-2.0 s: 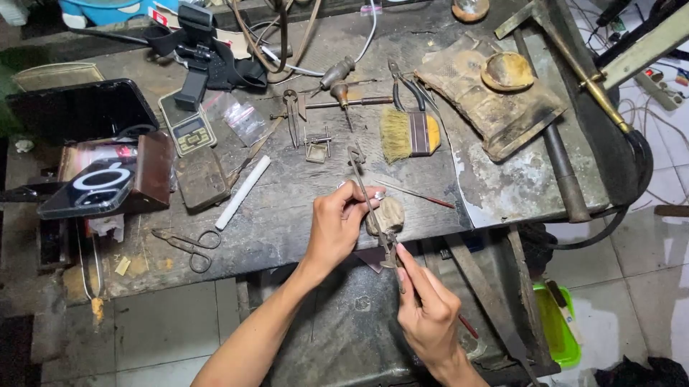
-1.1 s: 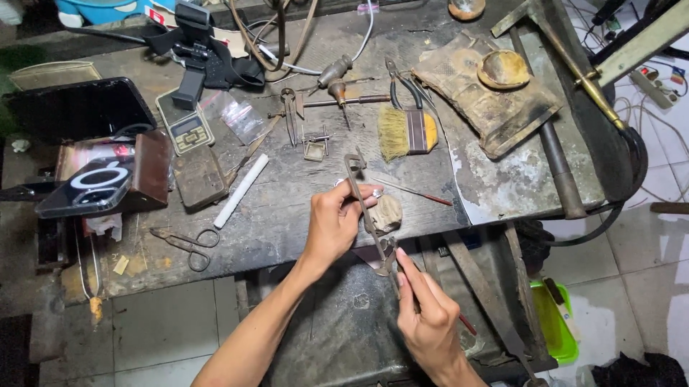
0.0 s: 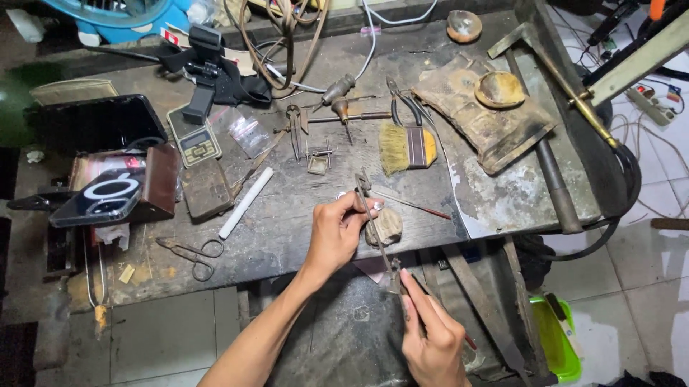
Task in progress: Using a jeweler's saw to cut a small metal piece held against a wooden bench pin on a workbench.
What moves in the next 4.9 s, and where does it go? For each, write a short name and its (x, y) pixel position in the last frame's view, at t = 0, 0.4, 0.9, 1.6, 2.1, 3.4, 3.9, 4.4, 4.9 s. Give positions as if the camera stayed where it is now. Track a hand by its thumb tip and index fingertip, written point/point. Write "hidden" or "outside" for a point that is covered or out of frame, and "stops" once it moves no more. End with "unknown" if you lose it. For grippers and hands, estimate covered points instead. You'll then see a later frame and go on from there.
jeweler's saw: (381, 243) (389, 239) (392, 226) (391, 228) (407, 226) (379, 230) (380, 233) (408, 228) (399, 223)
right hand: (406, 299)/(404, 274) (407, 302)/(408, 273) (399, 281)/(399, 258) (402, 284)/(400, 262) (407, 299)/(413, 270) (398, 286)/(396, 261) (400, 290)/(397, 264) (412, 296)/(405, 293) (400, 283)/(397, 267)

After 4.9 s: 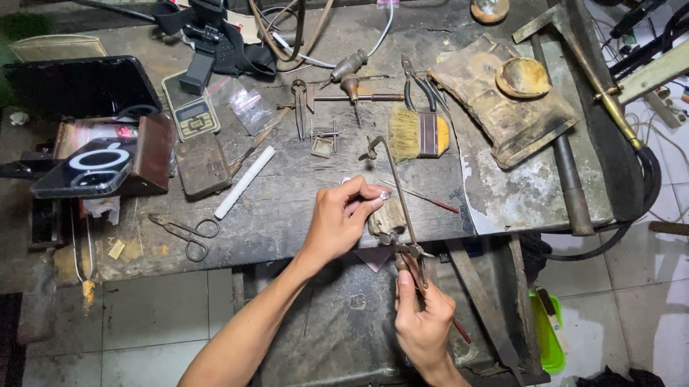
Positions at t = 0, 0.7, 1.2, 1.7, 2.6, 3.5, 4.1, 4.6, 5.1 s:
jeweler's saw: (406, 215) (401, 217) (404, 228) (401, 218) (400, 230) (398, 222) (384, 220) stops
left hand: (380, 201)/(373, 207) (379, 202)/(373, 208) (379, 203)/(371, 210) (380, 202)/(371, 209) (380, 202)/(379, 206) (381, 203)/(384, 197) (376, 202)/(367, 208) stops
right hand: (403, 278)/(401, 261) (401, 278)/(404, 256) (406, 291)/(408, 271) (403, 282)/(406, 259) (406, 295)/(410, 276) (407, 286)/(414, 265) (401, 280)/(404, 256) stops

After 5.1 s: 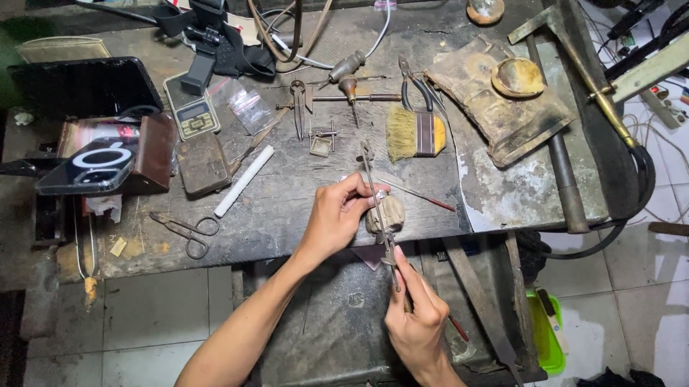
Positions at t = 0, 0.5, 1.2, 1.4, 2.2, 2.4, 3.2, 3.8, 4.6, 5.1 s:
jeweler's saw: (380, 216) (401, 236) (398, 213) (387, 213) (389, 226) (389, 218) (391, 224) (391, 224) (392, 234) (401, 232)
left hand: (368, 198)/(361, 207) (377, 199)/(374, 200) (374, 196)/(372, 203) (374, 197)/(369, 204) (371, 198)/(368, 205) (370, 198)/(366, 205) (369, 197)/(369, 205) (373, 198)/(367, 205) (367, 196)/(367, 203) (375, 195)/(372, 201)
right hand: (398, 277)/(398, 252) (404, 296)/(410, 279) (397, 272)/(396, 254) (393, 272)/(397, 251) (397, 285)/(399, 264) (394, 277)/(399, 256) (397, 285)/(400, 263) (395, 283)/(392, 271) (398, 290)/(404, 270) (404, 291)/(414, 274)

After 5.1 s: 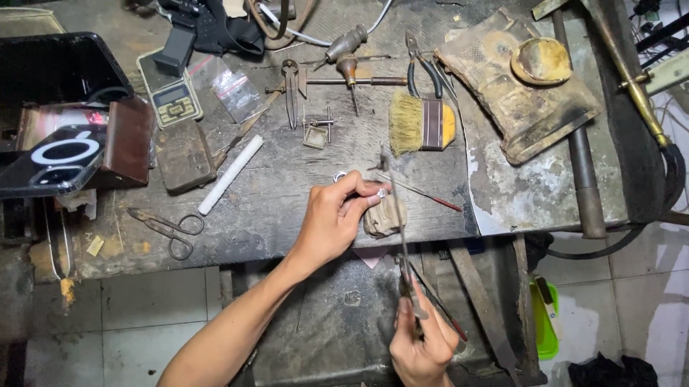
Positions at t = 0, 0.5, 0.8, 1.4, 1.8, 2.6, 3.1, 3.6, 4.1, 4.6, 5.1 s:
jeweler's saw: (402, 236) (383, 219) (381, 219) (372, 225) (372, 229) (376, 226) (380, 226) (376, 222) (382, 235) (390, 241) (387, 226)
left hand: (374, 197)/(371, 204) (367, 196)/(363, 206) (369, 196)/(363, 206) (366, 197)/(383, 193) (369, 198)/(382, 191) (371, 197)/(386, 192) (367, 197)/(360, 207) (362, 198)/(382, 194) (362, 199)/(359, 207) (365, 196)/(366, 207) (368, 198)/(365, 207)
right hand: (403, 300)/(414, 282) (396, 279)/(400, 252) (395, 280)/(399, 255) (392, 283)/(393, 260) (393, 290)/(396, 267) (396, 288)/(398, 262) (399, 289)/(400, 262) (395, 284)/(396, 258) (395, 302)/(402, 274) (408, 308)/(407, 279) (400, 292)/(404, 263)

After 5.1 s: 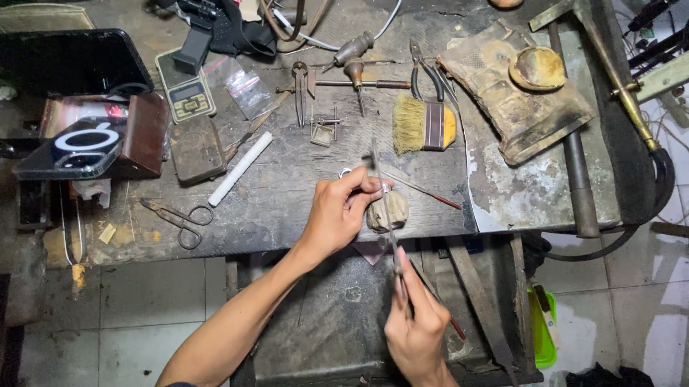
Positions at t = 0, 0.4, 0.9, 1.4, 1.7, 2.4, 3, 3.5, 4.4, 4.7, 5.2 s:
jeweler's saw: (388, 219) (389, 217) (390, 212) (391, 214) (389, 215) (393, 210) (395, 226) (394, 219) (389, 203) (393, 212) (391, 211)
right hand: (400, 283)/(404, 254) (396, 280)/(403, 252) (398, 277)/(404, 254) (401, 277)/(405, 251) (399, 276)/(405, 251) (399, 275)/(405, 250) (405, 292)/(409, 266) (401, 285)/(400, 264) (401, 270)/(405, 240) (402, 278)/(403, 253) (397, 277)/(405, 249)

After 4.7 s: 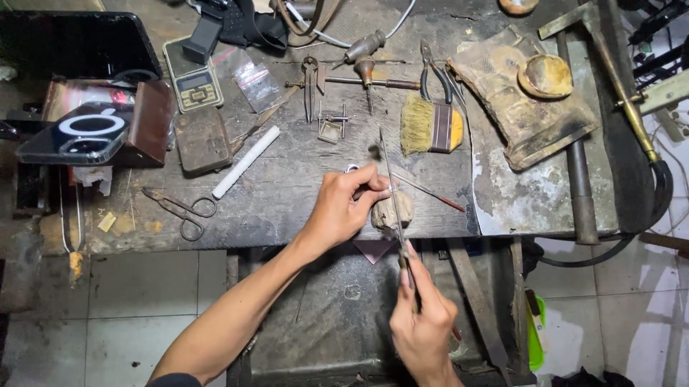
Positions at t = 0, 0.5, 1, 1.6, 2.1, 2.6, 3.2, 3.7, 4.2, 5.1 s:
jeweler's saw: (397, 211) (396, 210) (442, 228) (431, 225) (412, 222) (388, 220) (383, 212) (382, 211) (381, 214) (406, 204)
left hand: (380, 191)/(373, 198) (381, 190)/(375, 197) (388, 192)/(390, 179) (392, 196)/(394, 183) (392, 193)/(391, 182) (383, 193)/(378, 196) (377, 192)/(384, 192) (379, 192)/(370, 197) (377, 190)/(378, 199) (379, 191)/(376, 196)
right hand: (405, 276)/(407, 252) (399, 275)/(408, 248) (423, 289)/(440, 267) (417, 291)/(431, 266) (407, 290)/(416, 266) (406, 279)/(408, 255) (405, 273)/(405, 251) (404, 272)/(405, 251) (405, 278)/(405, 253) (406, 269)/(406, 247)

